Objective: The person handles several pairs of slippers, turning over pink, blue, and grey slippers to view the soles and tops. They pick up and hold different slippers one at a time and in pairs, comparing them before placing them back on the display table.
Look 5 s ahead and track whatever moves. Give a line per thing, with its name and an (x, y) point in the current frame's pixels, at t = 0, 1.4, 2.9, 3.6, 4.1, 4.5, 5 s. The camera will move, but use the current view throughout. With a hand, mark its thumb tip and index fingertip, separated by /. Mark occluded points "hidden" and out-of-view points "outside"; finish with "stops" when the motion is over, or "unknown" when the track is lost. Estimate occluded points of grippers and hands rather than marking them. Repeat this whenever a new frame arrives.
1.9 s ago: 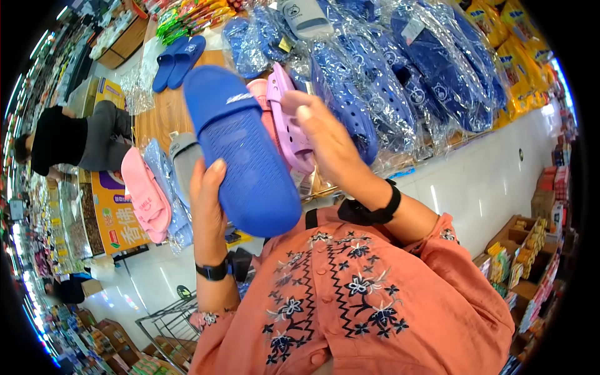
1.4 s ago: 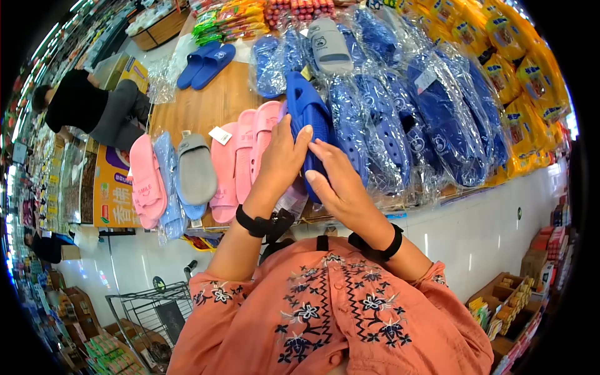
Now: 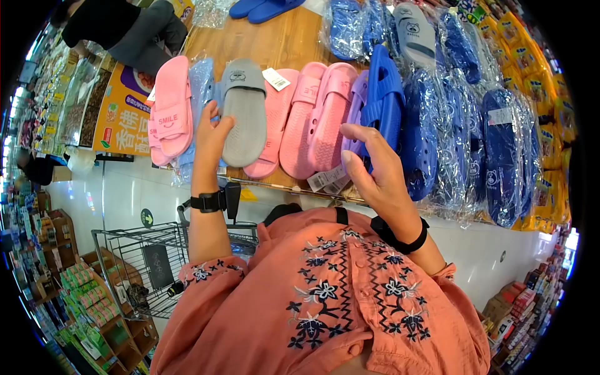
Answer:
grey bear-print slippers: (243, 112) (273, 102) (294, 104) (284, 106) (262, 108) (285, 92) (290, 125)
left hand: (232, 116)/(215, 102) (246, 127)/(234, 92) (278, 170)/(283, 148) (266, 162)/(268, 140) (271, 143)/(246, 107) (288, 134)/(271, 97) (241, 124)/(225, 102)
right hand: (348, 155)/(350, 130) (313, 118)/(307, 96) (339, 95)/(283, 91) (317, 94)/(272, 94) (281, 106)/(273, 107) (293, 100)/(309, 74) (285, 116)/(290, 100)

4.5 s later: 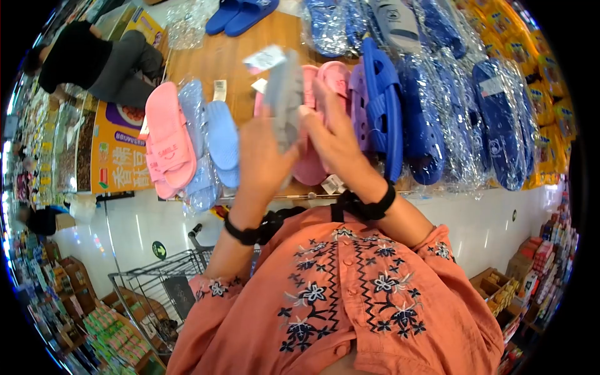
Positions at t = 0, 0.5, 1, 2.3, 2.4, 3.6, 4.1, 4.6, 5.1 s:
grey bear-print slippers: (285, 101) (286, 130) stops
pair of pink SMILE slippers: (172, 136) (172, 136) (168, 135) (241, 116) (243, 116) (256, 117) (269, 102) (328, 101) (327, 109)
pair of light blue SMILE slippers: (223, 142) (223, 142) (223, 142) (223, 142) (223, 142) (223, 142) (223, 142) (223, 142) (227, 131)
left hand: (298, 144)/(273, 109) (249, 143)/(228, 123) (192, 147)/(150, 140) (206, 142)/(253, 121) (210, 141)/(254, 121) (219, 136)/(266, 118) (240, 127)/(275, 111) (342, 132)/(323, 97) (254, 145)/(228, 128)
right hand: (303, 110)/(311, 81) (296, 128)/(295, 110) (295, 130)/(291, 114) (309, 109)/(299, 90) (310, 112)/(297, 93) (318, 119)/(301, 101) (370, 106)/(350, 92) (384, 106)/(376, 88) (350, 130)/(349, 107)

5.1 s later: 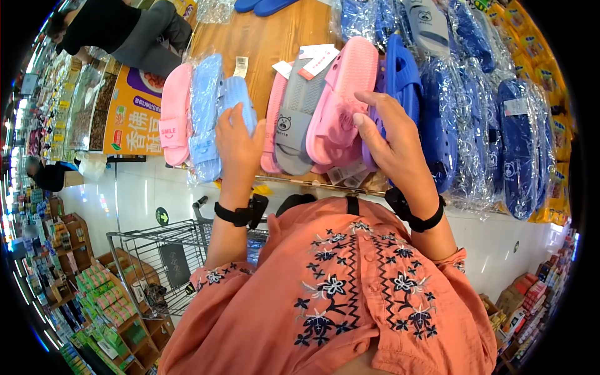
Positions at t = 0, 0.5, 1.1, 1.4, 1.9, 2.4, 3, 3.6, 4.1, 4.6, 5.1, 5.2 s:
pair of light blue SMILE slippers: (237, 105) (234, 111) (234, 92) (241, 87) (238, 86) (260, 98) (254, 100) (238, 105) stops
single pink SMILE slipper: (175, 112) (175, 112) (175, 112) (175, 112) (175, 112) (175, 112) (175, 112) (175, 112) (177, 107) (171, 104) (129, 109) (142, 109)
left hand: (265, 123)/(241, 103) (252, 134)/(233, 115) (196, 121)/(213, 105) (198, 122)/(216, 103) (199, 120)/(214, 103) (261, 130)/(250, 108) (252, 133)/(241, 110) (225, 132)/(215, 118) (181, 122)/(154, 113) (176, 119)/(150, 113) (109, 131)/(130, 109) (117, 133)/(153, 102)
right hand: (360, 120)/(362, 97) (340, 123)/(338, 99) (333, 120)/(330, 100) (355, 126)/(328, 116) outside (459, 332)/(443, 356) (314, 142)/(282, 137) (289, 144)/(267, 144) (301, 139)/(277, 135) (302, 135)/(279, 133) (295, 130)/(274, 129) (292, 128)/(272, 126)

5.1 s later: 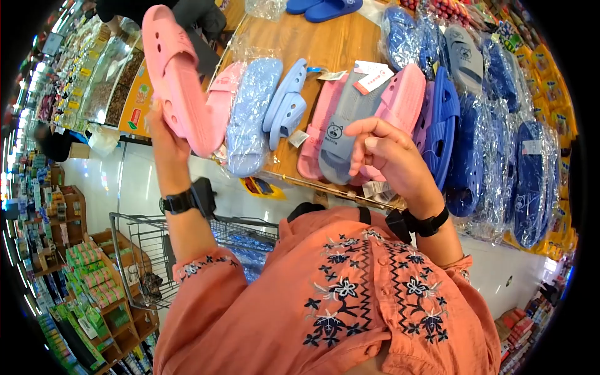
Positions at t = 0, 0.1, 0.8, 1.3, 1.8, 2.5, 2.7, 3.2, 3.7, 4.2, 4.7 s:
single pink SMILE slipper: (178, 81) (200, 82) (325, 95) (346, 100) (399, 98) (485, 121) (488, 127) (479, 154) (405, 120) (412, 101) (414, 95)
plastic-wrapped light blue slippers: (252, 115) (252, 115) (252, 115) (252, 115) (252, 115) (252, 115) (252, 115) (252, 115) (252, 115) (252, 115) (261, 91)
left hand: (152, 98)/(177, 81) (166, 101)/(212, 78) (292, 110)/(347, 119) (318, 116)/(367, 129) (386, 124)/(396, 111) (468, 184)/(465, 119) (473, 188)/(477, 128) (480, 200)/(467, 145) (426, 144)/(387, 101) (422, 124)/(400, 86) (284, 111)/(250, 98)
right hand: (370, 140)/(348, 134) (368, 138)/(347, 131) (409, 161)/(393, 147) (424, 167)/(407, 153) (450, 170)/(435, 145) (501, 177)/(487, 161) (501, 179)/(487, 164) (495, 185)/(481, 171) (472, 208)/(452, 180) (469, 204)/(455, 184) (450, 186)/(434, 173)

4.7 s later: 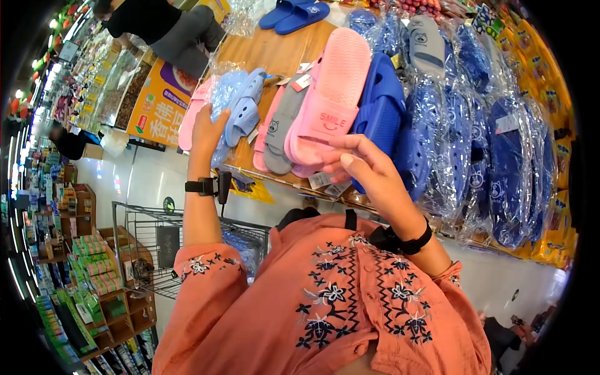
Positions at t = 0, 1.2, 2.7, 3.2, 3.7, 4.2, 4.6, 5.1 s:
plastic-wrapped light blue slippers: (225, 98) (229, 107) (193, 94) (245, 78) (273, 75) (269, 75) (271, 77) (294, 74)
left hand: (229, 112)/(209, 104) (227, 118)/(204, 105) (162, 88)/(181, 76) (210, 77)/(247, 56) (206, 49)/(255, 29) (211, 38)/(242, 13) (226, 27)/(247, 7) (221, 13)/outside
right hand: (345, 156)/(332, 146) (298, 135)/(290, 130) (286, 129)/(279, 126) (296, 157)/(277, 119) (322, 191)/(349, 114) (330, 192)/(369, 121) (330, 196)/(372, 124) (411, 182)/(349, 130)

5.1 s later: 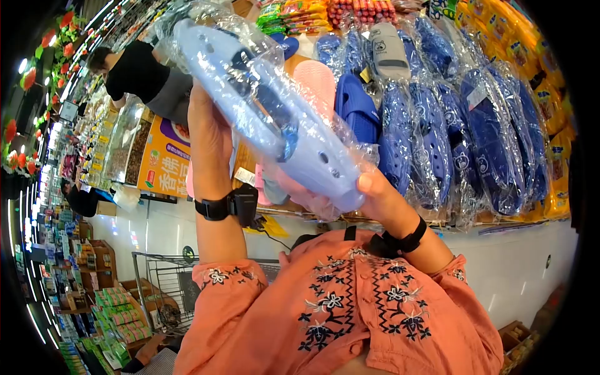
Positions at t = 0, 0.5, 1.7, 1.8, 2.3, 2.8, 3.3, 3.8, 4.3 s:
plastic-wrapped light blue slippers: (268, 114) (286, 108) (280, 121) (278, 120) (271, 129) (269, 135) (251, 140) (240, 150) (254, 152)
left hand: (195, 81)/(214, 63) (212, 78)/(215, 71) (196, 47)/(204, 46) (191, 48)/(199, 47) (188, 70)/(192, 65) (191, 78)/(195, 76) (166, 111)/(183, 95) (162, 128)/(173, 103) (190, 139)/(200, 112)
right hand: (365, 178)/(316, 151) (374, 146)/(319, 145) (365, 144)/(318, 146) (361, 139)/(319, 141) (347, 137)/(305, 143) (345, 140)/(302, 144) (334, 173)/(307, 159) (327, 198)/(308, 163) (315, 196)/(299, 154)

